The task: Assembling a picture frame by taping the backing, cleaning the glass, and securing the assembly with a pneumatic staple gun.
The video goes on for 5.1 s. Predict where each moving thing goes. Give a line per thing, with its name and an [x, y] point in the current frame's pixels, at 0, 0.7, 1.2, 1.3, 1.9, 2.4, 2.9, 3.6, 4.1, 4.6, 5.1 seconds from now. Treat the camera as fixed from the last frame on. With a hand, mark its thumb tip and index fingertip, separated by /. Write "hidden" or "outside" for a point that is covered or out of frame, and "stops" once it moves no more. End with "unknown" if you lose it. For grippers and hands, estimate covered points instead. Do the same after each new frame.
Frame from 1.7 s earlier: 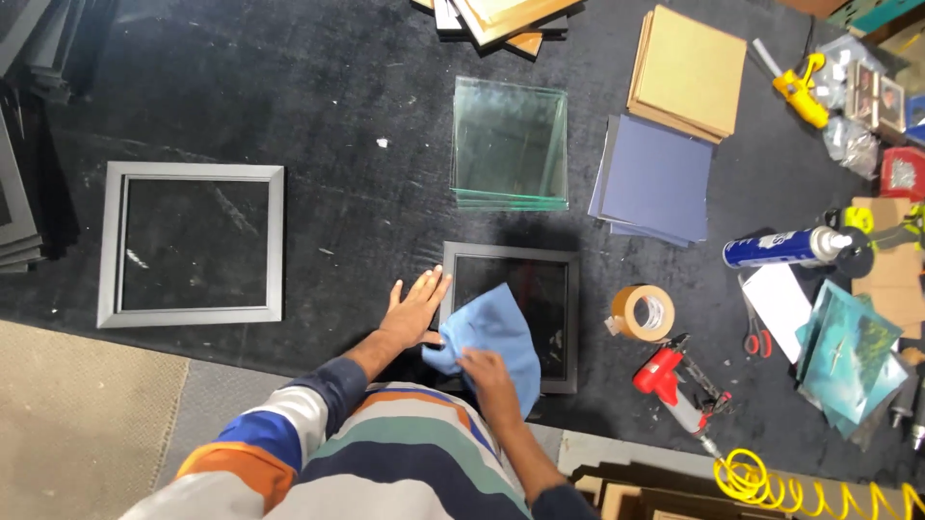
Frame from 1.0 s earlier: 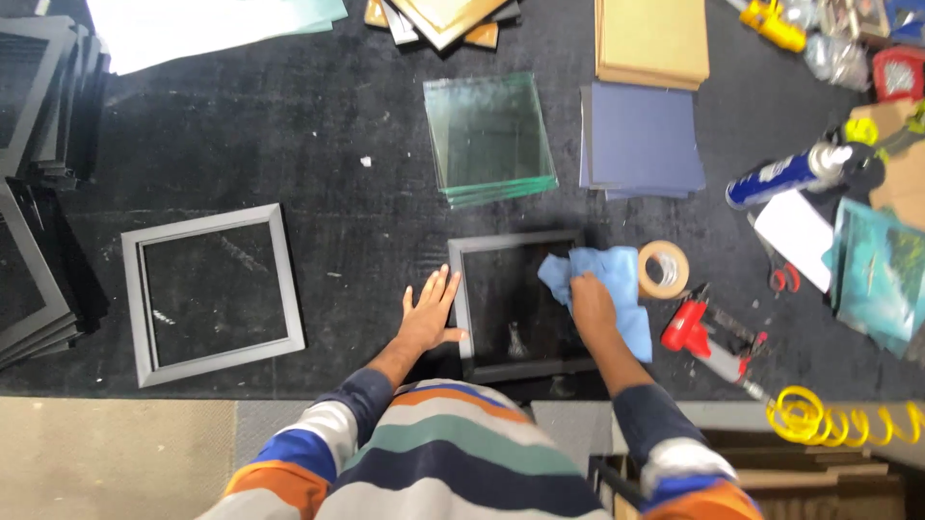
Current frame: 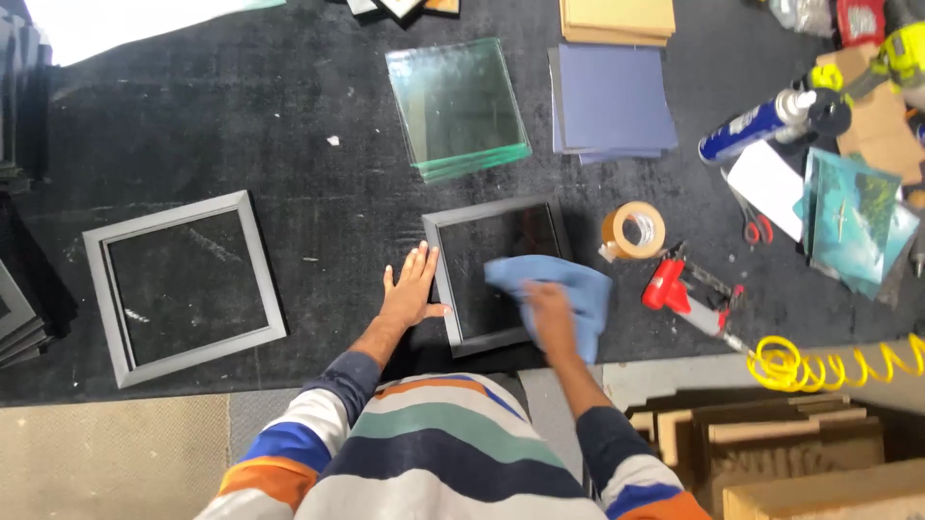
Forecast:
blue cleaning cloth: [558, 295] [484, 233] [482, 241] [481, 227] [564, 257] [523, 262] [462, 254] [463, 260] [461, 245] [561, 220] [578, 320]
left hand: [448, 312]/[436, 250] [442, 322]/[432, 249] [438, 284]/[434, 258] [446, 287]/[437, 252] [450, 323]/[440, 252] [450, 317]/[439, 251] [449, 315]/[438, 254] [451, 317]/[436, 255] stops
right hand: [534, 299]/[523, 284] [448, 237]/[450, 240] [443, 269]/[445, 271] [446, 239]/[449, 242] [535, 253]/[535, 256] [548, 268]/[545, 248] [460, 256]/[448, 241] [457, 260]/[450, 242] [455, 244]/[444, 233] [560, 218]/[555, 220] [566, 319]/[564, 322]

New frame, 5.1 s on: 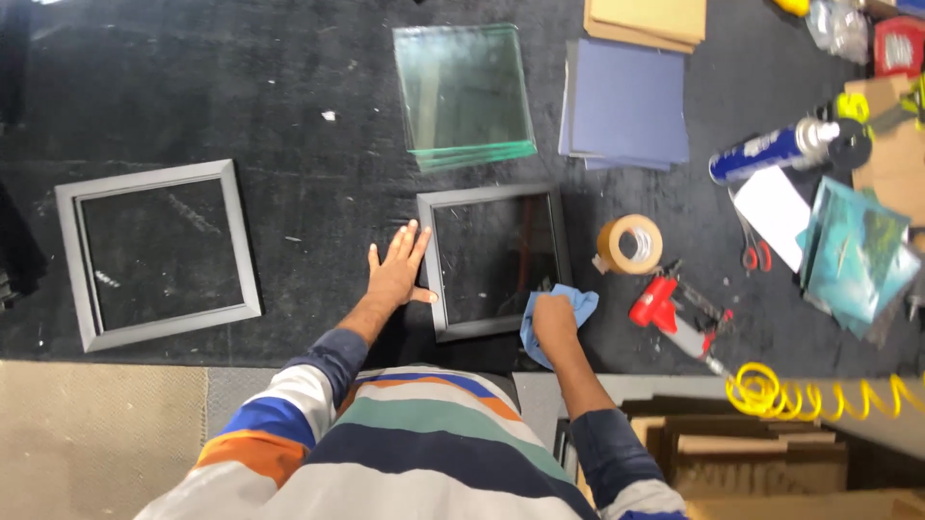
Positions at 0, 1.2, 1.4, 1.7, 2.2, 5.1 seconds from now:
blue cleaning cloth: [558, 318] [488, 304] [451, 297] [449, 224] [451, 271] hidden
right hand: [546, 315]/[544, 319] [495, 311]/[484, 288] [451, 286]/[445, 275] [448, 218]/[446, 194] [453, 263]/[454, 267] unknown

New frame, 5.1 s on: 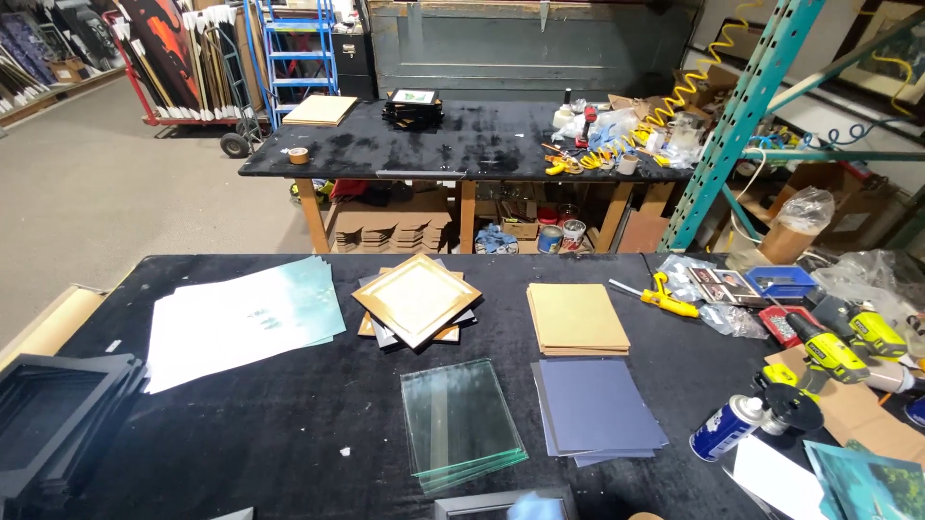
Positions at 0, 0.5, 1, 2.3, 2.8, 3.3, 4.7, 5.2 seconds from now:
air blow gun with blue coiled hose: hidden hidden hidden hidden hidden hidden [498, 518] [528, 504]

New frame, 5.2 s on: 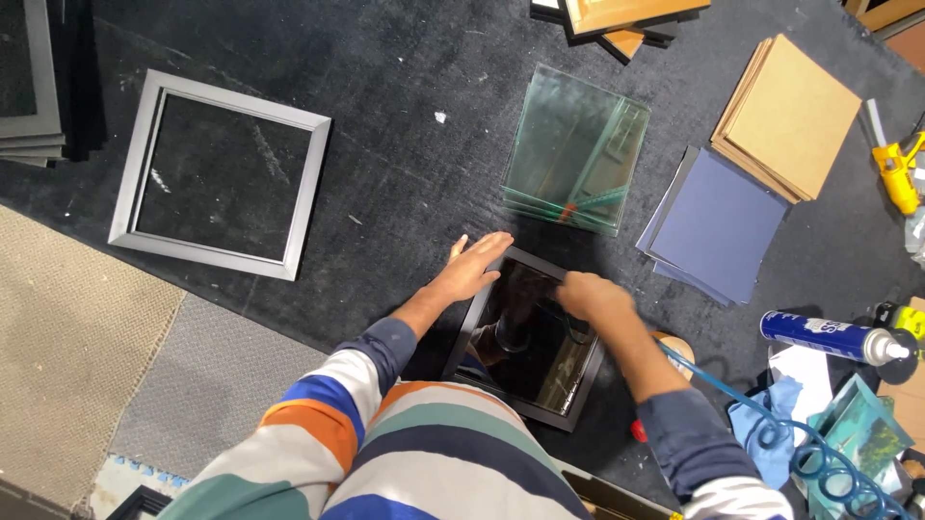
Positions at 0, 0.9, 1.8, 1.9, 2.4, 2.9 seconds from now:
air blow gun with blue coiled hose: [572, 296] [625, 332] [618, 359] [608, 362] [581, 374] [757, 491]
right hand: [562, 292]/[571, 297] [618, 341]/[628, 356] [608, 368]/[611, 374] [595, 367]/[599, 372] [572, 375]/[577, 380] [742, 501]/[750, 500]

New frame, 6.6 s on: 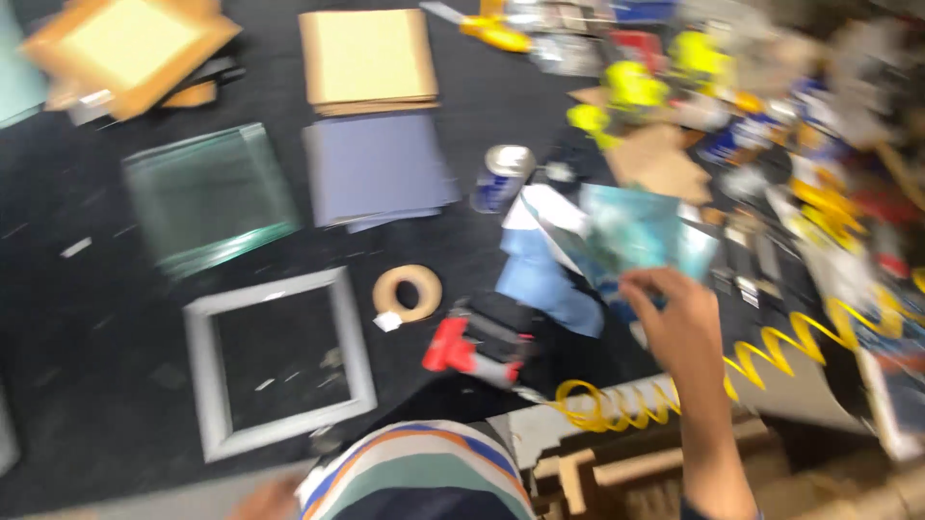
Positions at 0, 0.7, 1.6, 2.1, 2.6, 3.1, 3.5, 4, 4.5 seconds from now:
teal print with blue wave on reverse: [630, 238] [325, 332] [300, 349] stops
blue-purple mat sheet: [382, 166] [382, 166] [382, 166] [382, 166] [382, 166] [382, 166] [395, 162] [373, 121] [306, 266]
left hand: [306, 483]/[308, 477] [197, 429]/[201, 415] [255, 413]/[253, 372] [216, 380]/[211, 350] [181, 394]/[184, 377] [180, 395]/[187, 377] [182, 396]/[189, 376] [187, 398]/[191, 377] [136, 351]/[187, 341]
right hand: [624, 289]/[624, 285] [391, 352]/[394, 347] [352, 364]/[352, 338] [342, 211]/[377, 178] [349, 219]/[375, 174] [353, 223]/[379, 179] [352, 228]/[362, 180] [390, 180]/[379, 173] [381, 266]/[366, 264]

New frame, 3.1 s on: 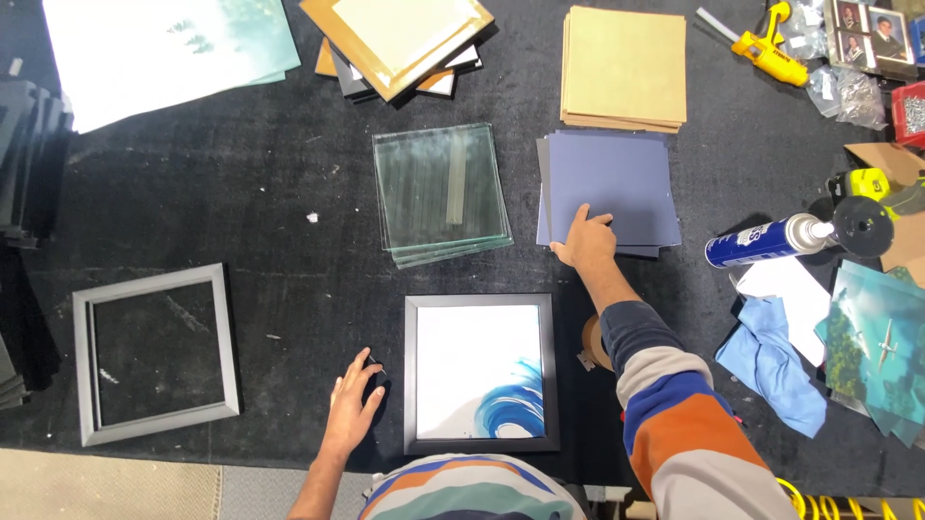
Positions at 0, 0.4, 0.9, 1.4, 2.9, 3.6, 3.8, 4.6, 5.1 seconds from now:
blue-purple mat sheet: [614, 189] [613, 191] [625, 154] [562, 316] [488, 365] [485, 365] [483, 371] stops
brown cardboard backing board: [624, 64] [624, 64] [624, 64] [624, 64] [624, 64] [624, 64] [624, 64] [620, 64] [558, 238]
left hand: [380, 388]/[382, 369] [379, 388]/[383, 368] [380, 389]/[384, 368] [381, 358]/[413, 351] [345, 455]/[327, 430] [450, 436]/[449, 379] [465, 386]/[456, 347] [576, 110]/[545, 99] [482, 341]/[468, 287]
right hand: [552, 246]/[589, 205] [541, 247]/[565, 200] [627, 221]/[613, 209] [688, 360]/[666, 351] [555, 437]/[534, 428] [531, 412]/[525, 401] [577, 277]/[579, 271] [668, 131]/[661, 138] [610, 325]/[634, 294]

